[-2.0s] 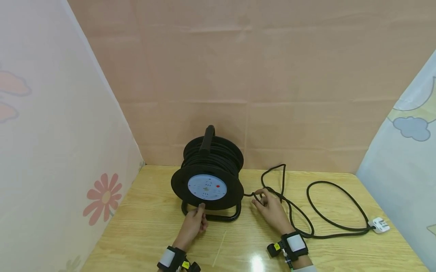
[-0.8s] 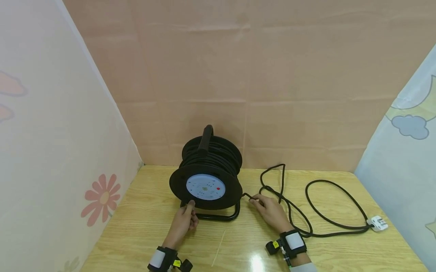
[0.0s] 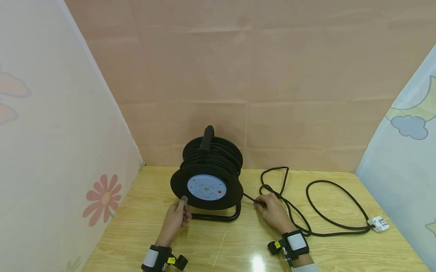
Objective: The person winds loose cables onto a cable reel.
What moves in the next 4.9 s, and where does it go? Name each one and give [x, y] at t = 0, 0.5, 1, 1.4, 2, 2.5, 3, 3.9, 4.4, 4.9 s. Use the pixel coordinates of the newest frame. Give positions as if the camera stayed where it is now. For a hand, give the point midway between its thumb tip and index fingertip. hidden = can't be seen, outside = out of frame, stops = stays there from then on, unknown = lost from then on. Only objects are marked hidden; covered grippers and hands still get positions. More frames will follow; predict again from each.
black power cable with white plug: [300, 212] [300, 212] [302, 212] [308, 201] [308, 200] [307, 204] [307, 210] stops
left hand: [189, 206] [187, 205] [185, 203] [183, 201] [180, 198] [180, 197] [180, 197] [180, 197] [179, 196] [178, 192]
right hand: [259, 208] [265, 205] [277, 195] [288, 192] [280, 196] [279, 200] [275, 192] [270, 194] [271, 193] [276, 184]

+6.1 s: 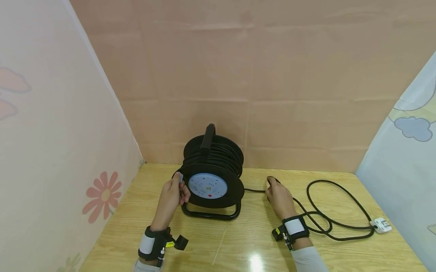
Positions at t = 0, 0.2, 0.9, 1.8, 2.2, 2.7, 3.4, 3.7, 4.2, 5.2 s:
black power cable with white plug: [311, 212] [313, 213] [316, 213] [318, 215] stops
left hand: [182, 183] [183, 182] [186, 181] [191, 180] [197, 179] [207, 180] [219, 182] [227, 184] [233, 186] [237, 190]
right hand: [272, 185] [279, 182] [285, 179] [290, 180] [290, 182] [287, 187] [284, 192] [282, 196] [281, 200] [282, 208]

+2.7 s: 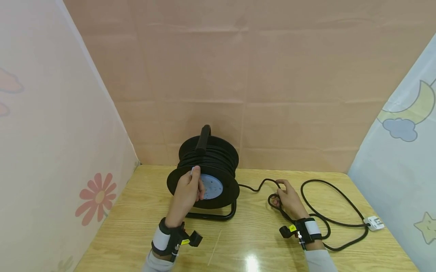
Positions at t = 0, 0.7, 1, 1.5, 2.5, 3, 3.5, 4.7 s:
left hand: [203, 180] [215, 182] [223, 184] [229, 186] [233, 190] [236, 192] [240, 198] [241, 206]
right hand: [282, 186] [279, 192] [276, 196] [276, 199] [277, 207] [278, 207] [278, 206] [276, 201]

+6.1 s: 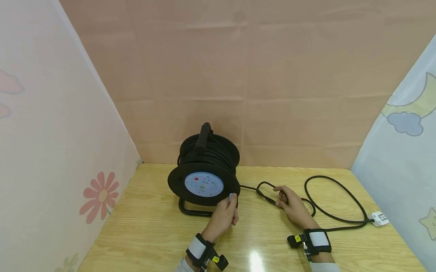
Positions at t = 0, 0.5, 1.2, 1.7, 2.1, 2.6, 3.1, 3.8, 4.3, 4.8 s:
black power cable with white plug: [307, 201] [305, 197] [306, 192] [301, 200] [300, 206] [297, 217] [296, 216] [288, 222] [284, 206] [301, 208]
right hand: [281, 196] [282, 207] [288, 198] [295, 198] [288, 201] [284, 209] [281, 205] [267, 205] [264, 192] [272, 194]

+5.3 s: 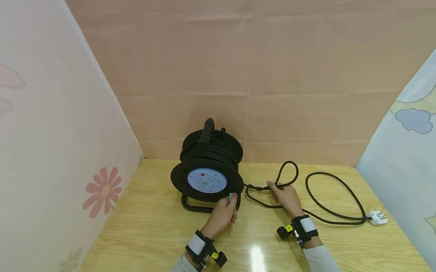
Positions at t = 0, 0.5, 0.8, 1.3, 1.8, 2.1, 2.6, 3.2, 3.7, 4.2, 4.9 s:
right hand: [273, 190] [284, 180] [283, 181] [279, 183] [284, 176] [287, 175] [281, 173] [291, 175] [293, 174] [297, 172] [294, 174]

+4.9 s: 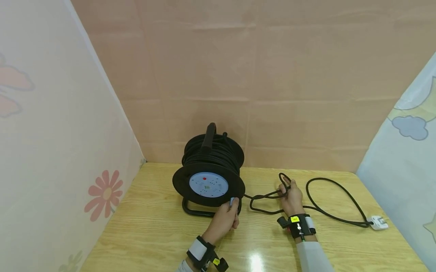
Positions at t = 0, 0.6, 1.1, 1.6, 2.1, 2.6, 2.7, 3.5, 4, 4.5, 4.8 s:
black power cable with white plug: [307, 207] [304, 206] [306, 206] [306, 206] [310, 201] [312, 208] [313, 207] [300, 194] stops
left hand: [242, 211] [241, 211] [241, 211] [241, 212] [238, 213] [237, 213] [236, 213] [237, 213] [237, 213] [229, 213] [224, 215]
right hand: [295, 179] [282, 179] [283, 188] [283, 190] [295, 185] [296, 182] [295, 182] [298, 197] [296, 200] [298, 194] [295, 198]

